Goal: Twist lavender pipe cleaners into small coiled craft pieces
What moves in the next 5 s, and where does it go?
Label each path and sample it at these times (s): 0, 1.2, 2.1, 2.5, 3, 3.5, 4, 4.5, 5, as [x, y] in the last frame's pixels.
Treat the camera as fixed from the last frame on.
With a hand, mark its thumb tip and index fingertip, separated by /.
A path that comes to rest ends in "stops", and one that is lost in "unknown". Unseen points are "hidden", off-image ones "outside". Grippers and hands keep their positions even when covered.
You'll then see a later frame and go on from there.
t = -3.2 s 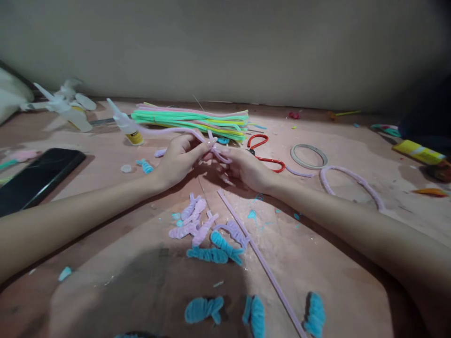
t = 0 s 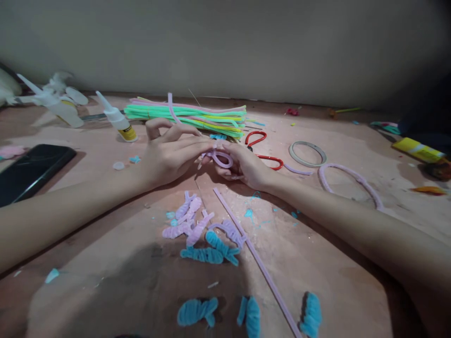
lavender pipe cleaner: [216, 153] [214, 157] [203, 152] [198, 148] [199, 152] [201, 153] [202, 149] [204, 159] [205, 153]
left hand: [206, 155]/[213, 150] [199, 160]/[213, 153] [222, 157]/[202, 171] [221, 148]/[204, 168] [217, 150]/[207, 171] unknown

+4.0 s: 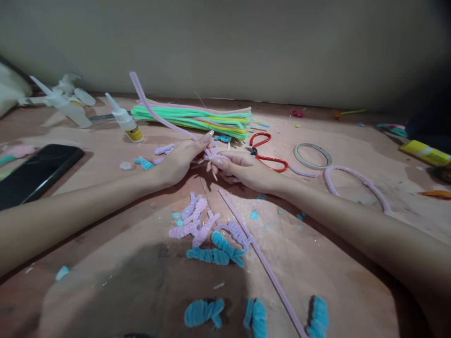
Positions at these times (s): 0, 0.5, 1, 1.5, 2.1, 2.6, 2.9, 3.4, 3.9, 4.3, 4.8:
lavender pipe cleaner: [209, 150] [211, 160] [211, 154] [209, 161] [203, 158] [209, 153] [210, 157] [210, 150] [215, 155] [222, 143] [224, 159]
left hand: [219, 135]/[205, 162] [225, 148]/[212, 167] [214, 144]/[209, 149] [221, 164]/[219, 164] [217, 150]/[211, 148] [216, 141]/[209, 148] [215, 147]/[209, 149] [216, 138]/[204, 144] [218, 157]/[220, 150] [221, 164]/[225, 158] [217, 165]/[209, 173]
right hand: [211, 156]/[217, 176] [212, 150]/[215, 172] [208, 153]/[218, 166] [214, 147]/[222, 149] [217, 149]/[219, 143] [214, 147]/[219, 147] [214, 142]/[221, 163] [214, 147]/[228, 168] [221, 138]/[229, 165] [228, 124]/[235, 152] [221, 141]/[234, 160]

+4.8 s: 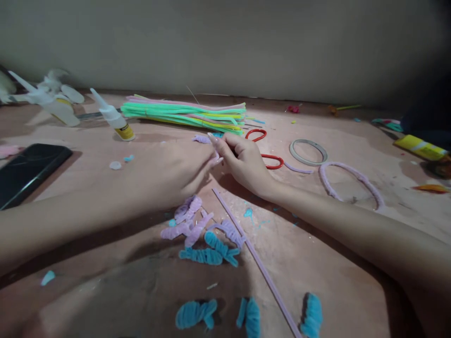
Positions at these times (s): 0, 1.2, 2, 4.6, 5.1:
lavender pipe cleaner: [216, 156] [207, 141] [198, 147] [205, 148] [200, 155]
left hand: [209, 163]/[202, 171] [202, 136]/[194, 143] [209, 132]/[201, 142] unknown
right hand: [213, 137]/[228, 157] [212, 136]/[219, 154] [203, 145]/[204, 155] [205, 145]/[203, 146] [200, 156]/[198, 159]

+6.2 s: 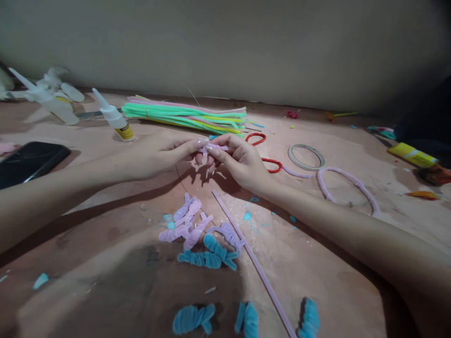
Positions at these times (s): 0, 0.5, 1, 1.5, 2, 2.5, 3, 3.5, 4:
lavender pipe cleaner: [209, 147] [203, 152] [202, 151] [205, 154] [204, 157] [205, 158] [204, 156] [206, 150] [207, 153]
left hand: [207, 142]/[198, 165] [206, 142]/[193, 167] [188, 149]/[185, 150] [195, 150]/[181, 159] [199, 155]/[197, 155] [204, 152]/[197, 162] [206, 146]/[194, 167] [200, 144]/[197, 159] [206, 158]/[206, 148]
right hand: [207, 148]/[208, 149] [205, 151]/[202, 150] [205, 146]/[205, 147] [203, 154]/[200, 156] [202, 155]/[201, 156] [204, 157]/[203, 156] [201, 159]/[211, 153] [207, 143]/[209, 150] [206, 151]/[217, 157]

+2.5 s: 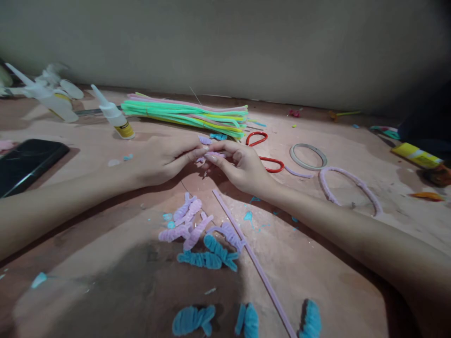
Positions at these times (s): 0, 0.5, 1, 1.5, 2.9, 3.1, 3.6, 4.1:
lavender pipe cleaner: [206, 157] [205, 155] [208, 149] [209, 152] [207, 156] [213, 155] [210, 150] [209, 146]
left hand: [204, 151]/[198, 161] [207, 145]/[195, 166] [201, 143]/[197, 158] [206, 156]/[207, 146] [207, 160]/[201, 157] [206, 159]/[201, 153] [205, 153]/[197, 150] [203, 151]/[200, 148]
right hand: [205, 155]/[204, 154] [201, 158]/[212, 151] [208, 141]/[210, 149] [207, 150]/[218, 156] [208, 151]/[214, 169] [217, 134]/[212, 158] [213, 142]/[214, 148] [213, 142]/[213, 145]

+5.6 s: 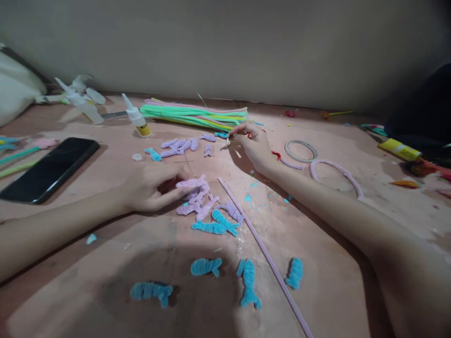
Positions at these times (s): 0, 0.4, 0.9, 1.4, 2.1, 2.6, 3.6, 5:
lavender pipe cleaner: [192, 185] [201, 189] stops
lavender pipe cleaner: hidden hidden hidden hidden [229, 116] [235, 120] hidden [257, 68]
left hand: [192, 190]/[188, 192] [180, 220]/[179, 206] [193, 134]/[184, 151] [224, 139]/[231, 125] [219, 141]/[230, 120] [217, 139]/[224, 132] [218, 139]/[226, 129] [223, 137]/[223, 127]
right hand: [237, 138]/[230, 136] [236, 137]/[231, 136] [297, 73]/[309, 53] [287, 88]/[283, 86] [251, 130]/[246, 120] [253, 126]/[252, 107] unknown

